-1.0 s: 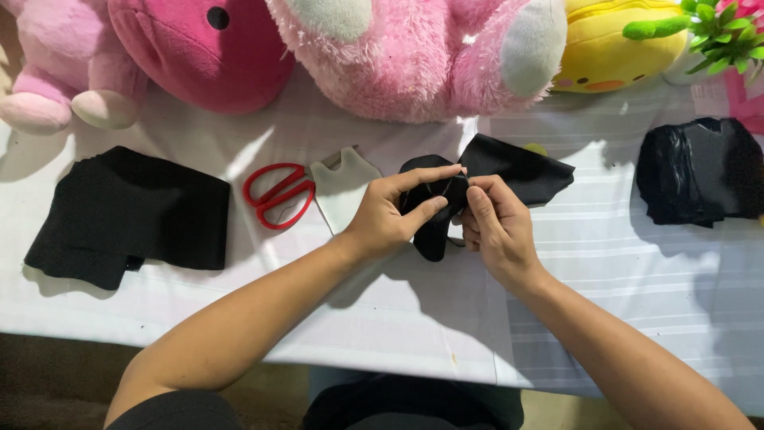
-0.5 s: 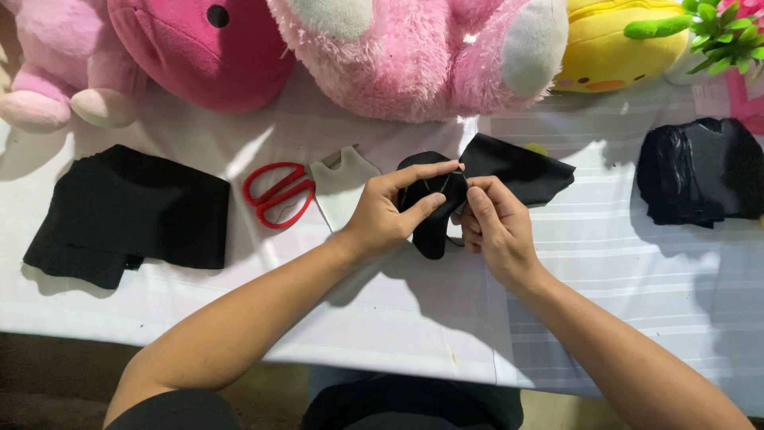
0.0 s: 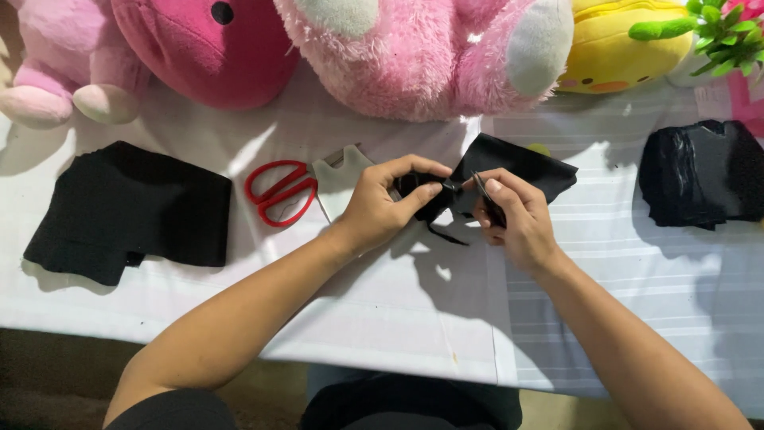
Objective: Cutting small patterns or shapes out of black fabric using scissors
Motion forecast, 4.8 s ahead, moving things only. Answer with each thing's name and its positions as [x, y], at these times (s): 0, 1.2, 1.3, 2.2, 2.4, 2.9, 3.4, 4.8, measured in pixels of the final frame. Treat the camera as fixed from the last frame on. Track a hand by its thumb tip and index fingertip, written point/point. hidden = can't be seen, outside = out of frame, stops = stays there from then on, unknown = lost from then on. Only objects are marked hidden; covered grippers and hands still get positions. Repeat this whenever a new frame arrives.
small dark thread snips: [489, 201] [475, 209] [475, 210] [470, 205] [470, 206] [473, 206] [491, 195] [507, 199]
left hand: [437, 187]/[448, 170] [445, 218]/[457, 181] [445, 218]/[458, 180] [448, 217]/[458, 178] [448, 217]/[458, 178] [449, 215]/[457, 174] [451, 225]/[463, 184] [442, 197]/[451, 179]
right hand: [493, 178]/[467, 184] [477, 202]/[466, 213] [476, 200]/[464, 211] [472, 198]/[459, 205] [471, 198]/[459, 206] [472, 197]/[462, 206] [472, 197]/[471, 207] [483, 196]/[478, 201]

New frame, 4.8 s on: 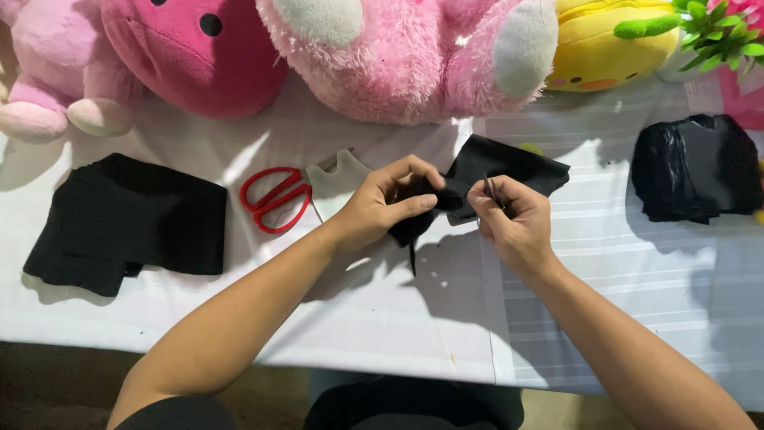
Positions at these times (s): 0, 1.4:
left hand: [434, 198]/[442, 180] [415, 211]/[440, 221]
right hand: [476, 196]/[470, 201] [531, 257]/[546, 265]

